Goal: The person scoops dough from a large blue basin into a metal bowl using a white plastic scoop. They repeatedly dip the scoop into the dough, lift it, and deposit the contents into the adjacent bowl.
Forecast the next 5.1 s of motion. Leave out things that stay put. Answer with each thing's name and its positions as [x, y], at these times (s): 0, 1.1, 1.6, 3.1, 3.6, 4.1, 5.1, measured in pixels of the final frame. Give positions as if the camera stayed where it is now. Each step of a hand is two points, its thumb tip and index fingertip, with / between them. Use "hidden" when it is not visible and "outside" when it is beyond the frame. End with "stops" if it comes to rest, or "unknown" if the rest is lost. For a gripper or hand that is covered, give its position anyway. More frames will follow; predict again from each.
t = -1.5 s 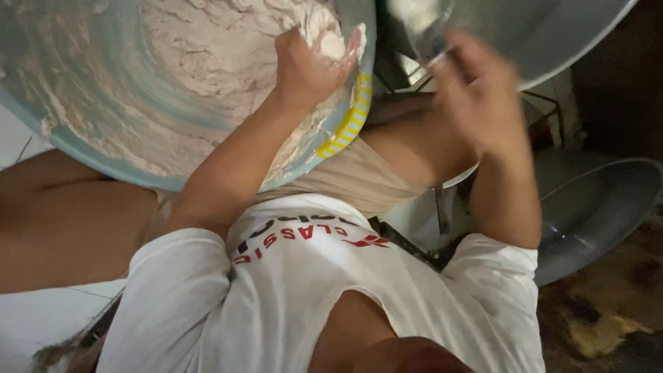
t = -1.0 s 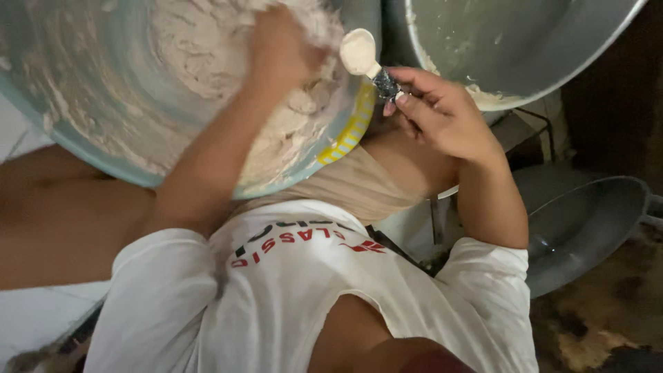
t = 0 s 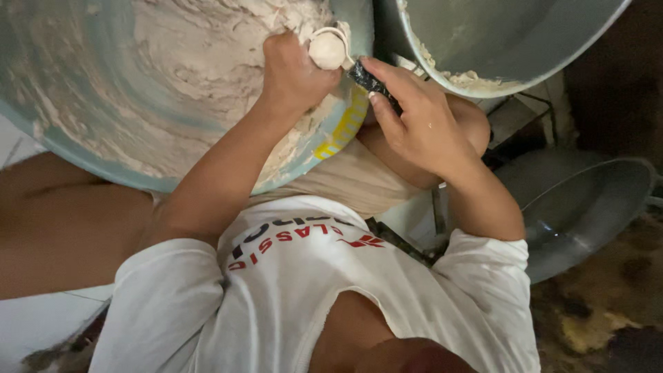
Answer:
white plastic scoop with dark handle: [357, 72] [445, 23] [380, 65] outside [369, 75] [418, 36] [386, 69]
mass of pale sticky dough: [228, 60] [219, 71] [210, 67] [251, 79] [223, 75] [226, 71] [233, 65]
left hand: [345, 51]/[336, 39] [347, 40]/[333, 35] [319, 55]/[294, 42] [312, 15]/[305, 8] [351, 61]/[339, 47] unknown
right hand: [376, 98]/[371, 62] [449, 42]/[443, 30] [403, 90]/[391, 61] [497, 28]/outside [381, 98]/[379, 61] [426, 65]/[422, 32] [405, 91]/[405, 55]

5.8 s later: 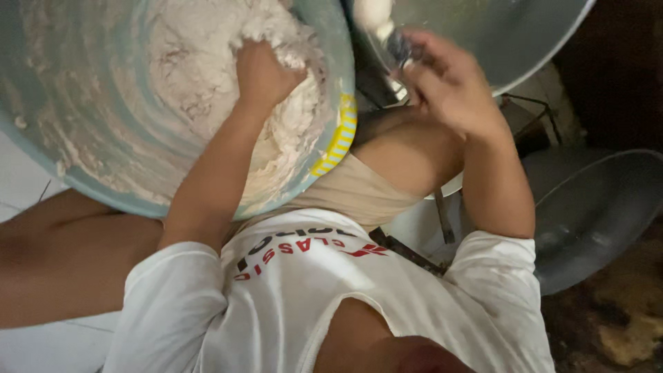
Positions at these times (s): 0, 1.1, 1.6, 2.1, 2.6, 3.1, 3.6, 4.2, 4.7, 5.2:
white plastic scoop with dark handle: [395, 44] [370, 68] outside [365, 68] [415, 21] [366, 76] [416, 27] [359, 85] [418, 5] [432, 32]
mass of pale sticky dough: [233, 78] [252, 87] [232, 62] [223, 69] [223, 69] [225, 74] [226, 76] [226, 80] [240, 67] [228, 72]
left hand: [304, 67]/[276, 51] [241, 37]/[201, 25] [306, 54]/[302, 43] [347, 51]/[334, 45] [329, 49]/[309, 54] [351, 63]/[339, 50] [329, 60]/[317, 58] [341, 69]/[324, 60] [220, 66]/[199, 79] [339, 41]/[325, 36]
right hand: [409, 72]/[399, 38] [392, 85]/[379, 56] [435, 19]/outside [385, 93]/[378, 60] [434, 47]/[434, 10] [386, 98]/[375, 63] [430, 47]/[434, 15] [378, 103]/[363, 75] [423, 24]/[421, 3] [437, 48]/[434, 28]

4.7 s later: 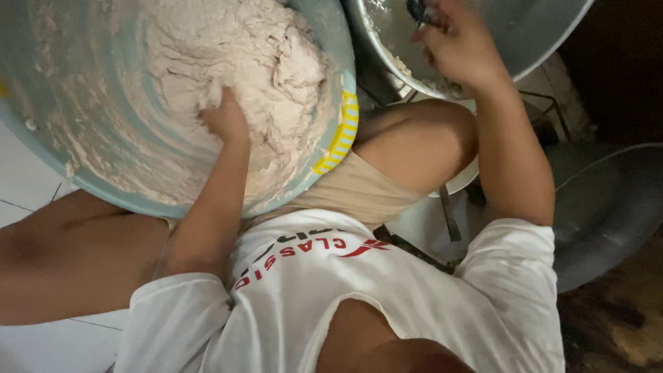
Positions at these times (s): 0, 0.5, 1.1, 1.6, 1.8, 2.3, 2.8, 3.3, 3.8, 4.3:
white plastic scoop with dark handle: [416, 9] [431, 36] [409, 40] [373, 72] [365, 83] [442, 29] [364, 89] outside [402, 53] [382, 61]
mass of pale sticky dough: [243, 78] [229, 83] [223, 75] [225, 85] [228, 90] [235, 97] [240, 99] [254, 86] [228, 88] [225, 83]
left hand: [224, 77]/[205, 90] [339, 48]/[324, 44] [326, 55]/[310, 53] [350, 67]/[333, 57] [347, 68]/[330, 66] [332, 67]/[324, 65] [347, 77]/[329, 72] [282, 97]/[273, 103] [344, 53]/[328, 43] [330, 57]/[309, 52]
right hand: [422, 28]/[419, 8] [436, 51]/[432, 31] [420, 68]/[412, 38] [397, 101]/[389, 63] [385, 101]/[372, 69] [436, 53]/[433, 18] [381, 106]/[367, 81] [444, 25]/outside [423, 71]/[423, 48] [401, 83]/[392, 52]

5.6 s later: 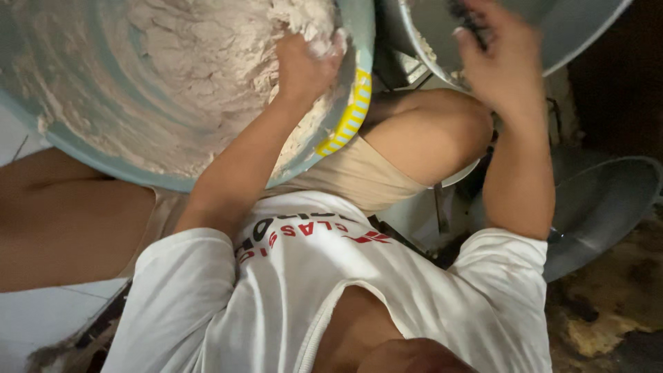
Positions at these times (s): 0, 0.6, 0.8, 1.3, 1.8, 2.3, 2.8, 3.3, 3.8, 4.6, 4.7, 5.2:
white plastic scoop with dark handle: [466, 17] [378, 70] [416, 39] [480, 1] [384, 61] [473, 25] [389, 71] [473, 21] [384, 73] outside [449, 27] [380, 62]
mass of pale sticky dough: [228, 57] [224, 58] [262, 68] [234, 46] [227, 47] [221, 54] [228, 57] [229, 63] [229, 62] [230, 58] [235, 62] [233, 51]
left hand: [340, 40]/[325, 43] [349, 47]/[323, 35] outside [332, 31]/[317, 20] [364, 41]/[352, 31] [345, 31]/[329, 27] [363, 47]/[344, 42] [349, 42]/[338, 42] [354, 62]/[330, 43] [341, 40]/[335, 27] [356, 38]/[343, 29] [328, 42]/[311, 33]
right hand: [457, 31]/outside [399, 86]/[383, 63] [432, 59]/[420, 36] [470, 5]/outside [402, 82]/[398, 45] [459, 33]/[464, 7] [409, 90]/[399, 56] [461, 43]/[464, 10] [404, 92]/[392, 64] [470, 19]/outside [451, 50]/[451, 19] [405, 78]/[392, 48]

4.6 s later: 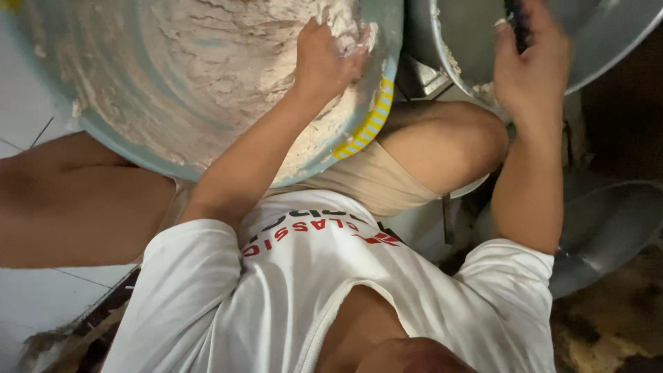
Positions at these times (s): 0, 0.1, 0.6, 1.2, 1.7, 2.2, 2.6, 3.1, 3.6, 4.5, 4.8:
white plastic scoop with dark handle: [515, 15] [470, 39] [400, 69] [521, 2] [404, 74] [497, 39] [406, 79] [483, 38] [406, 83] [465, 52] [525, 24]
mass of pale sticky dough: [254, 57] [258, 61] [256, 51] [261, 50] [254, 54] [251, 57] [254, 56] [251, 58] [250, 61] [265, 68] [269, 56]
left hand: [363, 46]/[357, 33] [377, 45]/[365, 35] [348, 48]/[333, 38] [367, 11]/[348, 3] [377, 59]/[366, 49] [364, 40]/[354, 39] [389, 65]/[377, 50] [365, 51]/[344, 52] [386, 68]/[374, 59] [318, 34]/[303, 22] [225, 49]/[208, 66]
right hand: [491, 33]/[499, 1] [470, 62]/[473, 32] [423, 86]/[412, 56] [508, 32]/[518, 13] [420, 97]/[417, 67] [481, 55]/[489, 30] [419, 102]/[416, 66] [481, 54]/[489, 25] [422, 104]/[414, 72] [474, 79]/[482, 48] [520, 45]/[532, 11]

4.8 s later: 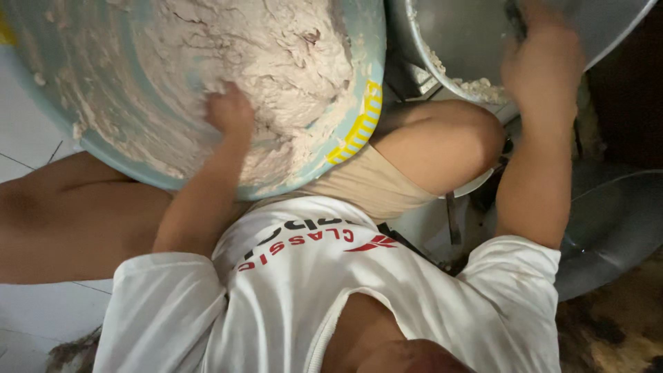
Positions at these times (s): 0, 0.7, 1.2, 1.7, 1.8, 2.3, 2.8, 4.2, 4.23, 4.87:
white plastic scoop with dark handle: [515, 19] [412, 65] [449, 49] [409, 70] [397, 79] [464, 36] [392, 79] [397, 77] [404, 72] [405, 67]
mass of pale sticky dough: [264, 67] [259, 64] [247, 60] [258, 69] [259, 75] [260, 71] [255, 76] [249, 70] [250, 67] [258, 69]
left hand: [221, 64]/[206, 81] [376, 57]/[364, 40] [346, 50]/[318, 48] [377, 66]/[366, 51] [376, 70]/[366, 55] [353, 53]/[333, 53] [374, 69]/[363, 55] [363, 59]/[342, 49] [360, 58]/[337, 48] [372, 58]/[358, 39]
right hand: [512, 40]/[521, 5] [427, 93]/[426, 59] [454, 77]/[453, 38] [430, 98]/[427, 62] [416, 105]/[410, 71] [472, 59]/[474, 26] [407, 105]/[403, 70] [418, 92]/[411, 69] [425, 89]/[418, 67] [423, 94]/[423, 55]

